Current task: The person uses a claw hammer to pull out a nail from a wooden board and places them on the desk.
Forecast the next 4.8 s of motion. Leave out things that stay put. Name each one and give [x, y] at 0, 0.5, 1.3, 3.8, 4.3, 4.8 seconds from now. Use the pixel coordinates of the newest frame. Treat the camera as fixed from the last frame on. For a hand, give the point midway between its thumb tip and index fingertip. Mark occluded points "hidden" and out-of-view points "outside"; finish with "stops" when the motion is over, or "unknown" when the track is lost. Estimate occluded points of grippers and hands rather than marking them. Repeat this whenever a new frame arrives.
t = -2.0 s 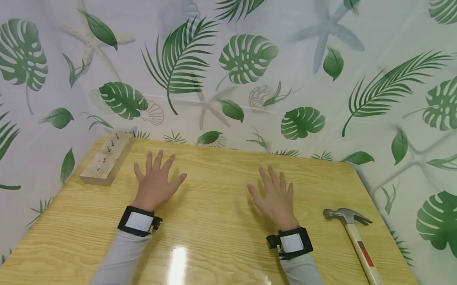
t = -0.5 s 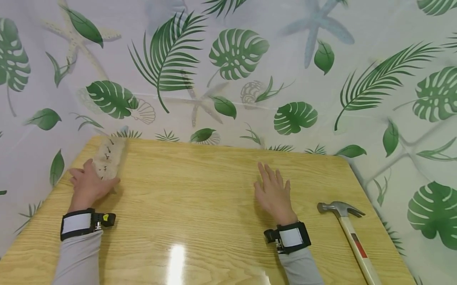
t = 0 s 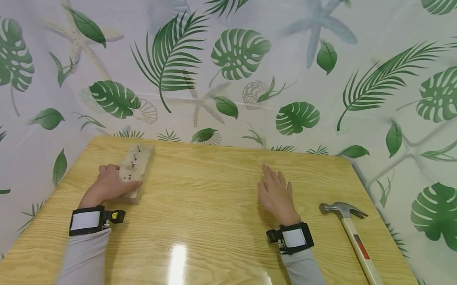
wooden board: [135, 171] [153, 176] [191, 187] [228, 201] stops
claw hammer with wooden handle: [359, 245] [359, 245] [359, 245] [359, 245] [340, 230] [325, 219]
small dark nail: [132, 164] [151, 167] [190, 179] [226, 192] stops
small dark nail: [135, 158] [152, 161] [189, 171] [223, 184] stops
small dark nail: [139, 149] [153, 153] [189, 162] [220, 175] stops
left hand: [145, 174] [162, 167] [197, 181] [193, 168] stops

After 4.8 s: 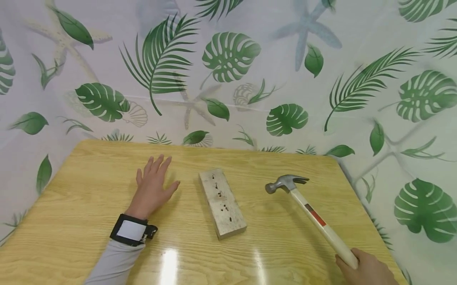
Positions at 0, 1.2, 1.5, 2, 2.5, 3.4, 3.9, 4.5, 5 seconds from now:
claw hammer with wooden handle: [316, 217] [207, 195] [201, 201] [194, 196] [196, 188] [238, 200] [254, 201] [241, 170] [227, 162]
left hand: [186, 168] [221, 192] [212, 200] [206, 196] [209, 188] [229, 184] [216, 188] [213, 191] [212, 191]
right hand: [338, 253] [247, 204] [240, 206] [238, 175] [250, 159] [272, 176] [273, 164] [243, 123] [221, 117]

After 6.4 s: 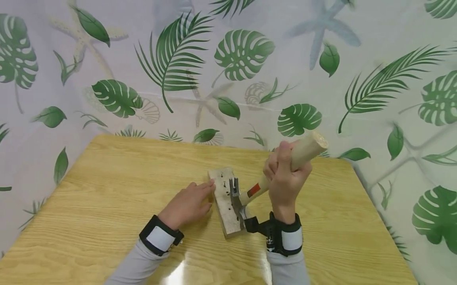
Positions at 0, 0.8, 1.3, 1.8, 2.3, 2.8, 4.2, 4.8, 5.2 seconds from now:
claw hammer with wooden handle: [261, 186] [275, 192] [271, 194] [267, 199] [266, 199] [263, 197] [254, 193] [242, 167] [233, 156]
small dark nail: hidden hidden hidden [226, 191] [192, 169] [150, 178] [144, 187] stops
left hand: [222, 190] [222, 190] [229, 185] [233, 193] [203, 168] [164, 179] [198, 172] [219, 186] [218, 185]
right hand: [284, 150] [307, 161] [302, 161] [298, 164] [294, 163] [283, 160] [271, 159] [242, 122] [228, 112]

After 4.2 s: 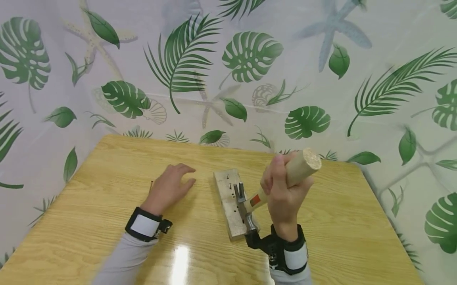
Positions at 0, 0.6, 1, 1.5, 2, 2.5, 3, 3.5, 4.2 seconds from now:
claw hammer with wooden handle: [261, 196] [248, 170] [239, 158] [237, 152] [243, 162] [255, 182] [250, 192] [259, 189] [262, 189]
small dark nail: [231, 186] hidden hidden hidden [230, 180] [233, 179] [229, 180] [235, 178] [238, 178]
left hand: [203, 174] [225, 187] [223, 186] [223, 187] [224, 185] [225, 187] [225, 186] [232, 180] [235, 185]
right hand: [278, 162] [249, 124] [235, 114] [234, 109] [247, 119] [271, 150] [265, 166] [281, 163] [283, 164]

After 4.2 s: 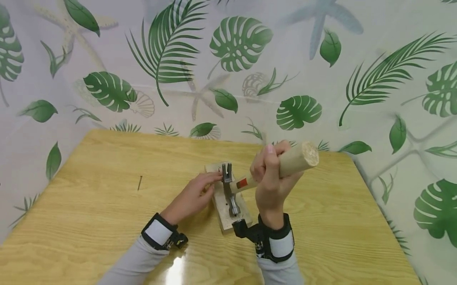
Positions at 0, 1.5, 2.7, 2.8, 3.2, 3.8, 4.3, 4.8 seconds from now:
claw hammer with wooden handle: [251, 181] [251, 182] [252, 181] [251, 181] [251, 182] [243, 156] [225, 139] [222, 137]
small dark nail: [227, 171] [146, 171] hidden hidden [147, 183] stops
left hand: [226, 179] [162, 166] [180, 163] [195, 166] [219, 181] [216, 182] stops
right hand: [272, 155] [275, 151] [274, 151] [274, 151] [274, 150] [251, 113] [219, 99] [218, 96]

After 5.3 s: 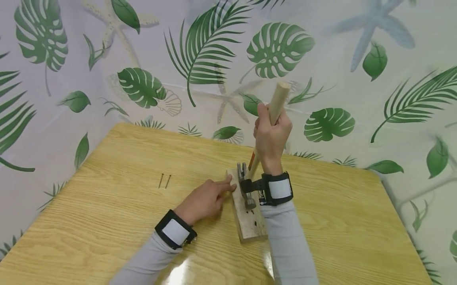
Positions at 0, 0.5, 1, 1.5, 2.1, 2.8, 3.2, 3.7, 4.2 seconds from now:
claw hammer with wooden handle: [256, 155] [260, 167] [274, 186] [294, 199] [297, 203] [294, 210] [294, 206] stops
small dark nail: [242, 172] [243, 171] [246, 172] [256, 186] [252, 192] [240, 185] [190, 170] [174, 178] [177, 179]
left hand: [237, 187] [239, 186] [238, 187] [250, 185] [255, 194] [247, 182] [202, 172] [183, 180] [186, 181]
right hand: [264, 113] [272, 131] [299, 165] [328, 168] [331, 168] [327, 173] [323, 169] [318, 168] [319, 167]

